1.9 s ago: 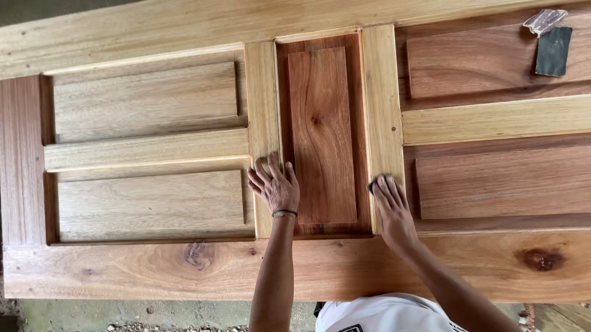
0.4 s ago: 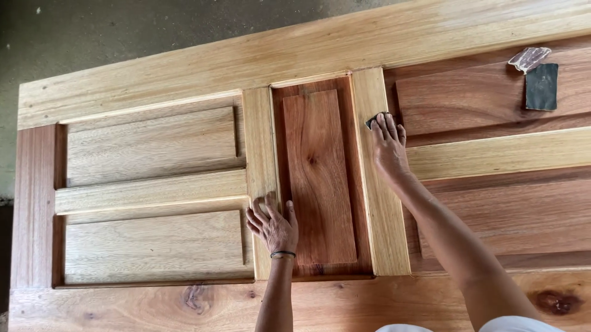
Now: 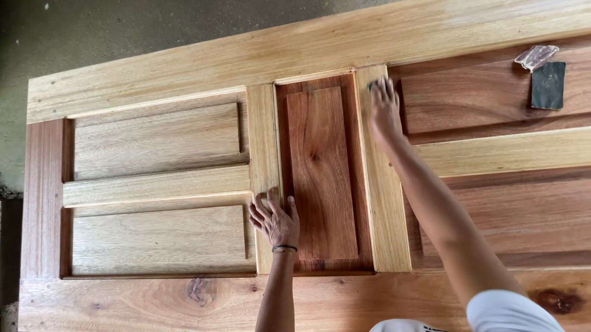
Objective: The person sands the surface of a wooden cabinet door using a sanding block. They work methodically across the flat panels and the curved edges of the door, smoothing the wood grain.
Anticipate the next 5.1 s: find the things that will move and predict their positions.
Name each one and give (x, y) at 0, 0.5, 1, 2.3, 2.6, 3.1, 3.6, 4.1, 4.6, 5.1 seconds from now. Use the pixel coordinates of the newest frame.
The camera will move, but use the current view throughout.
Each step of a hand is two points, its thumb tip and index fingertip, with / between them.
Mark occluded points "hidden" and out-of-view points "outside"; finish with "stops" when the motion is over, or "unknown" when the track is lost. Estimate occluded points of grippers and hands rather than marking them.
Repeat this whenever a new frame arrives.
small dark sandpaper-wrapped sanding block: (377, 86) (363, 114) (376, 253) (377, 73) (384, 207) (389, 213) (369, 189) (365, 167) (362, 132) (370, 232)
right hand: (366, 99)/(371, 85) (364, 129)/(355, 114) (382, 272)/(368, 255) (387, 100)/(374, 72) (390, 228)/(376, 207) (394, 231)/(383, 214) (370, 207)/(363, 189) (372, 181)/(356, 166) (369, 144)/(357, 129) (377, 244)/(365, 229)

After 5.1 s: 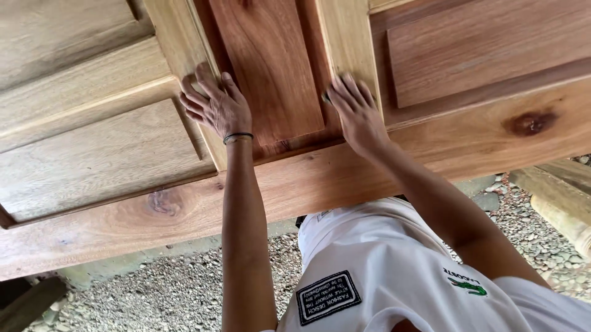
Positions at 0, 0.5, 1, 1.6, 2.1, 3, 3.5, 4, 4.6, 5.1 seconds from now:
small dark sandpaper-wrapped sanding block: (334, 93) (355, 94) (369, 127) (380, 78) (383, 119) (388, 94) (379, 41) (384, 73) (387, 87) (387, 92)
right hand: (344, 106)/(328, 90) (364, 111)/(343, 93) (376, 146)/(367, 127) (382, 92)/(377, 68) (383, 135)/(382, 122) (385, 86)/(391, 87) (374, 37)/(376, 30) (381, 61)/(384, 74) (385, 74)/(386, 86) (382, 80)/(381, 90)

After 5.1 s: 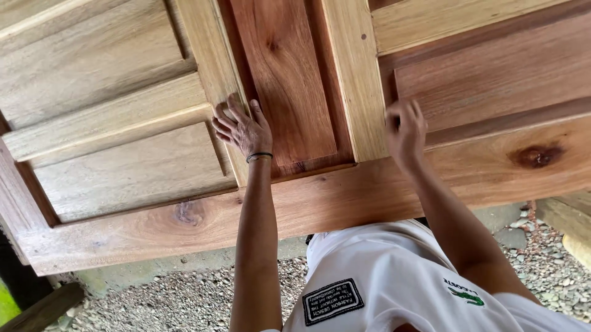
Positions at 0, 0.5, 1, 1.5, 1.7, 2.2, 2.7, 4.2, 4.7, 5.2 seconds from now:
small dark sandpaper-wrapped sanding block: (393, 121) (400, 151) (370, 22) outside outside outside (451, 22) outside outside outside
left hand: (253, 103)/(230, 97) (253, 103)/(231, 97) (311, 87)/(285, 79) (332, 86)/(301, 85) (333, 82)/(300, 86) (325, 87)/(300, 87) (323, 89)/(299, 88) (383, 59)/(353, 55) (441, 45)/(402, 39) (441, 47)/(404, 39)
right hand: (389, 110)/(388, 119) (395, 144)/(397, 149) (362, 38)/(364, 27) (532, 7)/outside (518, 11)/outside (528, 16)/(510, 6) (449, 38)/(436, 31) outside outside outside

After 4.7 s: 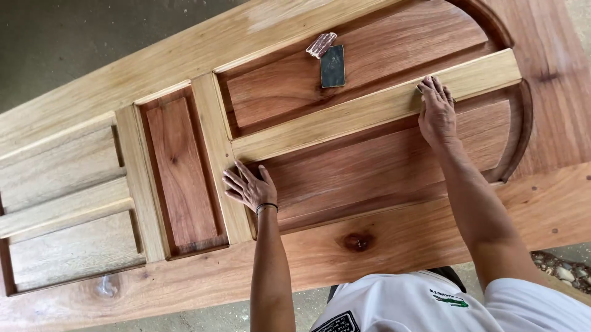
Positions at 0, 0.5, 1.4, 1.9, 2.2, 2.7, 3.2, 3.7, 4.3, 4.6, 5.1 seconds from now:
small dark sandpaper-wrapped sanding block: (428, 89) (428, 94) (408, 101) (435, 95) (508, 84) (486, 92) (294, 150) (344, 135) (265, 148) (284, 137) (304, 134)
left hand: (260, 166)/(235, 162) (262, 167)/(239, 162) (418, 151)/(395, 131) (411, 151)/(393, 131) (411, 151)/(394, 131) (348, 163)/(335, 148) (283, 181)/(265, 176) (272, 186)/(270, 182) (275, 192)/(265, 185) (272, 191)/(266, 185) (272, 182)/(267, 177)
right hand: (404, 103)/(401, 87) (427, 105)/(430, 84) (411, 110)/(402, 97) (436, 105)/(427, 85) (495, 103)/(499, 80) (482, 104)/(474, 90) (290, 161)/(279, 154) (344, 145)/(334, 137) (263, 157)/(254, 153) (282, 145)/(273, 142) (301, 142)/(293, 135)

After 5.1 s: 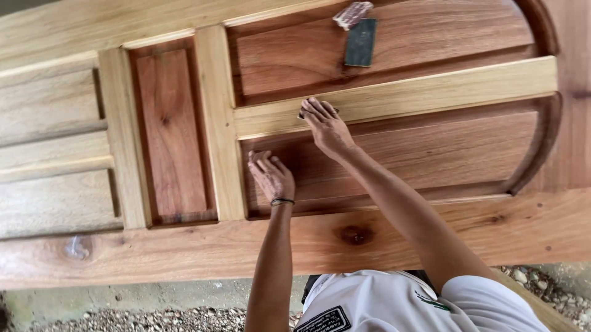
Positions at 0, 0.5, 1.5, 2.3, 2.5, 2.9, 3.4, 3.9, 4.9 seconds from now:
small dark sandpaper-wrapped sanding block: (316, 112) (549, 68) (281, 110) (243, 103) (234, 104) (298, 94) (519, 51) (512, 52) (283, 105)
left hand: (273, 159)/(269, 153) (278, 155)/(274, 149) (272, 163)/(261, 152) (265, 161)/(257, 154) (266, 160)/(258, 153) (268, 159)/(260, 150) (274, 154)/(269, 148) (275, 153)/(269, 148) (268, 157)/(257, 152)
right hand: (312, 121)/(304, 112) (533, 70)/(544, 64) (279, 121)/(266, 112) (244, 108)/(246, 106) (240, 108)/(243, 107) (300, 97)/(301, 94) (523, 53)/(516, 47) (511, 60)/(508, 60) (292, 108)/(280, 103)

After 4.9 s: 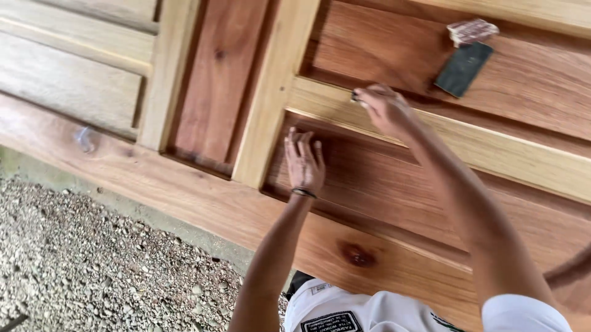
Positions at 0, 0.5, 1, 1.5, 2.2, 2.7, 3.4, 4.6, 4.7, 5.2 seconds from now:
small dark sandpaper-wrapped sanding block: (358, 97) (327, 92) (310, 70) (317, 71) (379, 89) (349, 82) (401, 100) outside outside outside
left hand: (318, 143)/(310, 134) (319, 145)/(308, 134) (312, 146)/(305, 134) (314, 145)/(306, 135) (315, 146)/(306, 135) (316, 145)/(308, 135) (380, 157)/(361, 146) (391, 157)/(376, 147) stops
right hand: (366, 105)/(357, 94) (330, 102)/(322, 94) (304, 80)/(305, 66) (315, 80)/(318, 66) (370, 99)/(378, 94) (349, 88)/(349, 74) (406, 108)/(405, 98) outside outside outside

